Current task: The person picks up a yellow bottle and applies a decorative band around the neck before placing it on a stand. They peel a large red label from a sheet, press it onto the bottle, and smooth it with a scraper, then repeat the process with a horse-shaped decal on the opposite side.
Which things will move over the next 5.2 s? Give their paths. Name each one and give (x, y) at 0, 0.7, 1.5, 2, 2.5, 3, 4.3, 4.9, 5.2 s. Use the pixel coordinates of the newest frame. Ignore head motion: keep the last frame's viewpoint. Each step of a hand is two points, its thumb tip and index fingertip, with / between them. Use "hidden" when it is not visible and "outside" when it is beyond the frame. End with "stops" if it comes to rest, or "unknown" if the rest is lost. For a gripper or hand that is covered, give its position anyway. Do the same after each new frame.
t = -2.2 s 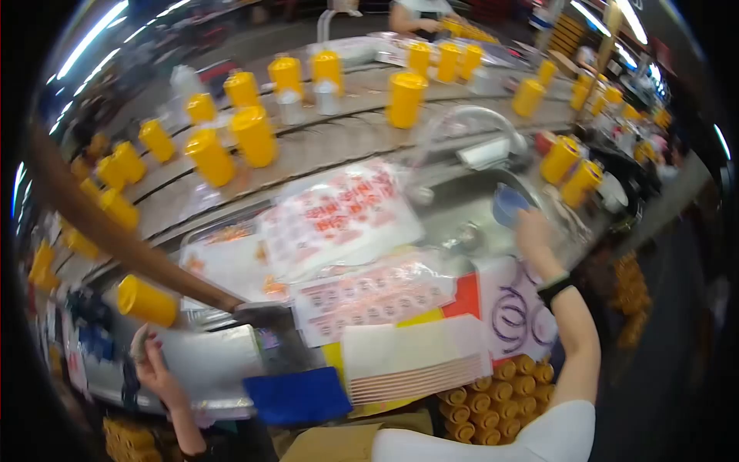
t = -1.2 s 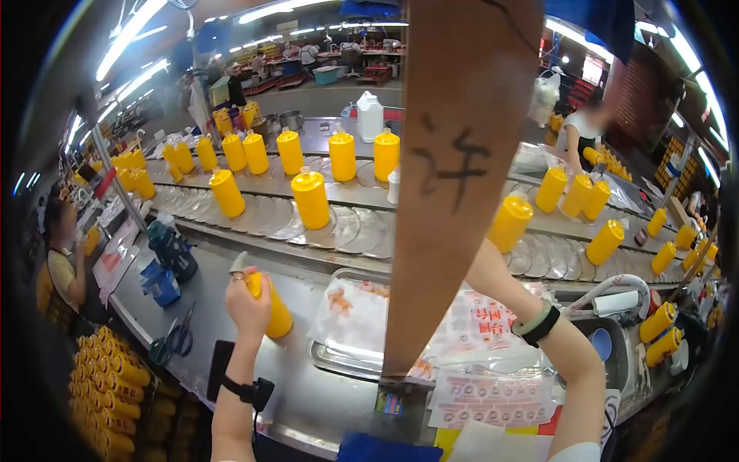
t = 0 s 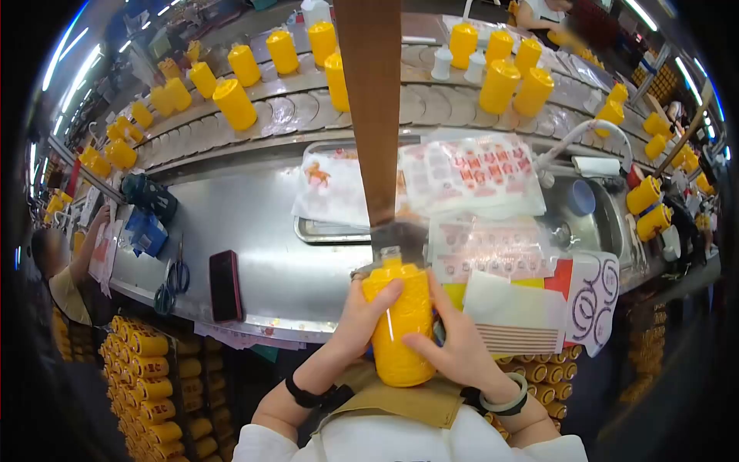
yellow bottle: (400, 321) (398, 298) (378, 302) (375, 302) (376, 302) (378, 302) (406, 301) (408, 297) (412, 296)
purple patterned decal band: hidden hidden (609, 271) (610, 270) (608, 268) (610, 271) (518, 220) (482, 214) (445, 205)
black and green scraper: hidden hidden hidden hidden hidden hidden (544, 231) (499, 227) (470, 213)
left hand: (396, 284)/(390, 270) (406, 261)/(391, 251) (409, 301)/(376, 263) (405, 300)/(372, 264) (405, 301)/(370, 261) (407, 300)/(373, 260) (416, 306)/(376, 249) (423, 287)/(397, 256) (432, 300)/(393, 250)
right hand: (405, 340)/(427, 274) (422, 295)/(437, 257) (595, 287)/(599, 285) (602, 288)/(604, 289) (603, 283)/(605, 278) (601, 292)/(602, 289) (535, 201)/(526, 205) (474, 234)/(465, 194) (448, 213)/(433, 180)

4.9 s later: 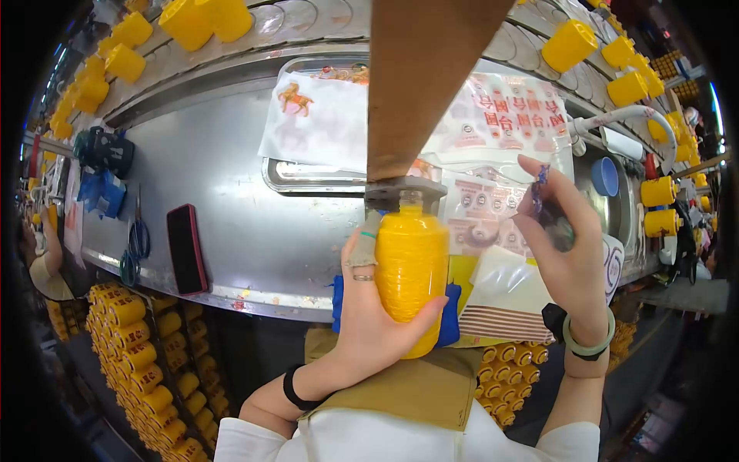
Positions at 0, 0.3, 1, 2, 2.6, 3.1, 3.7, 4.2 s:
purple patterned decal band: (536, 199) (495, 183) (437, 221) (428, 221) (408, 222) (413, 223) (423, 219) (418, 221)
black and green scraper: (559, 228) (538, 212) (501, 188) (494, 200) (473, 265) (481, 260) stops
left hand: (444, 294)/(407, 238) (449, 303)/(403, 230) (427, 275)/(384, 213) (429, 276)/(392, 217) (430, 279)/(394, 222) (434, 280)/(394, 219) (439, 287)/(416, 225) (439, 287)/(411, 222)
right hand: (520, 224)/(521, 167) (499, 198)/(489, 142) (462, 193)/(456, 145) (459, 204)/(465, 146) (436, 251)/(430, 222) (443, 240)/(437, 225) (445, 239)/(437, 224) (440, 242)/(435, 222)

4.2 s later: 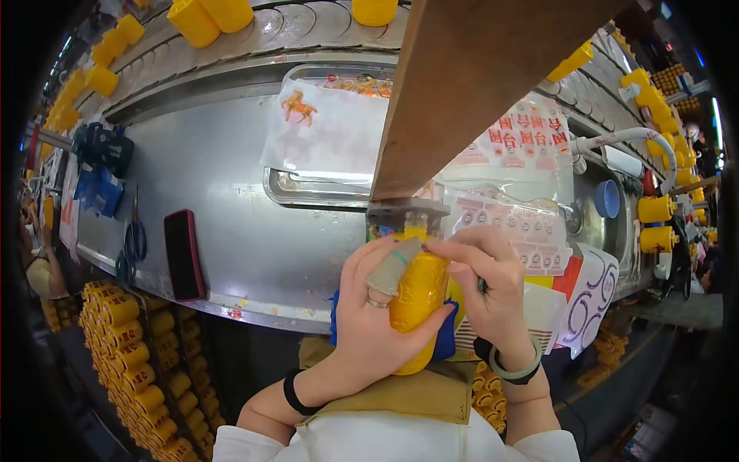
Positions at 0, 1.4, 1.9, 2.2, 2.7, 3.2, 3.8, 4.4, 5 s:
left hand: (438, 307)/(415, 246) (432, 307)/(410, 246) (438, 312)/(408, 251) (429, 309)/(409, 250) (426, 307)/(399, 240) (418, 310)/(377, 239) (416, 307)/(381, 240) (427, 314)/(384, 240) (423, 311)/(395, 248)
right hand: (442, 266)/(438, 246) (441, 268)/(437, 249) (446, 268)/(442, 247) (447, 269)/(444, 252) (443, 267)/(440, 250) (457, 271)/(455, 241) (455, 267)/(448, 247) (451, 271)/(447, 249) (454, 261)/(445, 244)

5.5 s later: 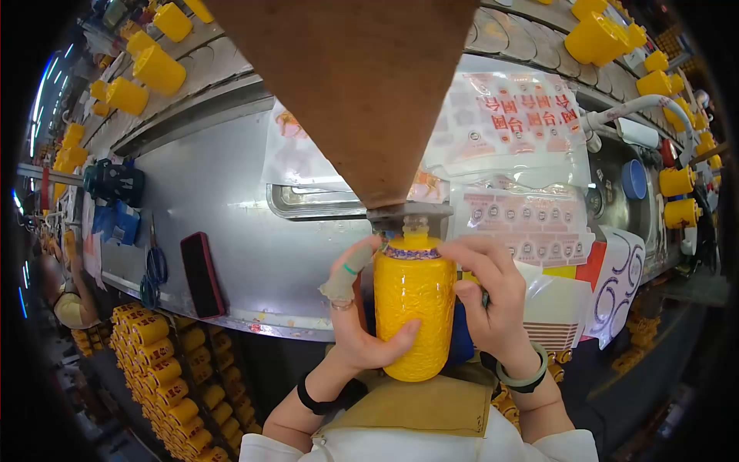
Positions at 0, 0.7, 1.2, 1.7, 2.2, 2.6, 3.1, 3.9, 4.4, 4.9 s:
purple patterned decal band: (413, 253) (416, 253) (414, 254) (414, 253) (413, 254) (413, 254) (413, 254) (436, 253) (437, 249) (421, 252)
black and green scraper: (484, 296) (506, 296) (484, 300) (481, 287) (478, 301) (474, 303) (475, 302) (491, 332) (451, 379) (485, 365)
left hand: (415, 316)/(367, 247) (414, 320)/(380, 255) (415, 318)/(382, 254) (416, 321)/(376, 239) (413, 322)/(380, 254) (412, 321)/(382, 256) (410, 327)/(381, 250) (355, 290)/(398, 238) (350, 273)/(405, 243) (398, 317)/(393, 252)
right hand: (451, 281)/(449, 247) (470, 285)/(482, 281) (445, 289)/(443, 252) (446, 281)/(448, 245) (440, 289)/(441, 254) (437, 289)/(438, 253) (440, 288)/(441, 251) (449, 359)/(467, 290) (431, 366)/(422, 331) (430, 382)/(445, 315)

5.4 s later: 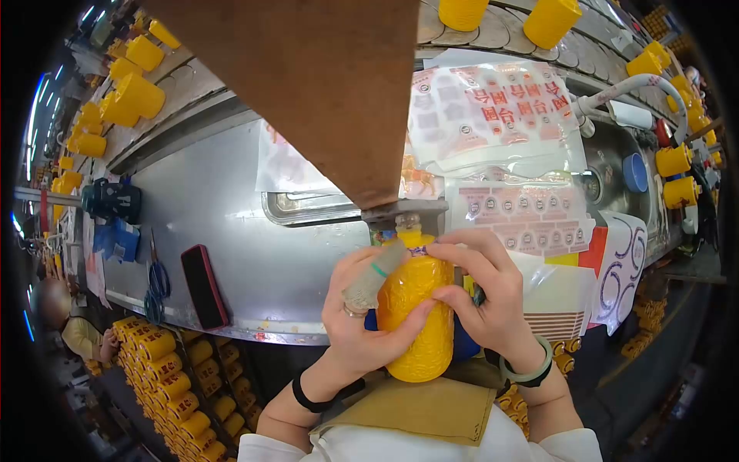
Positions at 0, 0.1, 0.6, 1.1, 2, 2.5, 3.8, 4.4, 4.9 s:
black and green scraper: (478, 295) (480, 293) (489, 300) (462, 367) (483, 293) (484, 289) (484, 298) (504, 289) (495, 274)
left hand: (425, 301)/(402, 253) (422, 296)/(398, 251) (376, 308)/(382, 248) (414, 285)/(398, 236) (406, 298)/(384, 246) (417, 309)/(382, 242) (415, 308)/(388, 255) (450, 304)/(437, 250) (424, 299)/(364, 233)
right hand: (431, 291)/(436, 248) (431, 289)/(436, 249) (443, 308)/(460, 256) (430, 363)/(444, 307) (438, 284)/(451, 247) (449, 276)/(448, 240) (448, 278)/(440, 250) (485, 264)/(472, 247) (471, 230)/(458, 207)

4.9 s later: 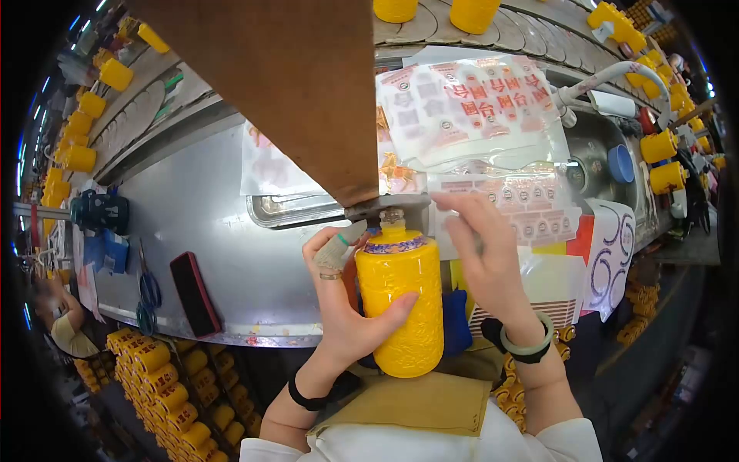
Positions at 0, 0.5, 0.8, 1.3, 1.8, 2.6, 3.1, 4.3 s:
black and green scraper: (480, 264) (471, 251) (488, 266) (473, 291) (467, 291) (464, 289) (488, 286) (475, 303)
left hand: (411, 293)/(347, 229) (410, 293)/(351, 231) (376, 299)/(366, 240) (417, 315)/(372, 248) (410, 303)/(379, 251) (411, 305)/(382, 254) (404, 292)/(400, 243) (378, 278)/(357, 231)
right hand: (454, 222)/(440, 199) (453, 227)/(436, 206) (454, 259)/(456, 237) (425, 298)/(437, 241) (419, 284)/(420, 246) (419, 279)/(417, 245) (466, 280)/(457, 268) (449, 300)/(428, 279)

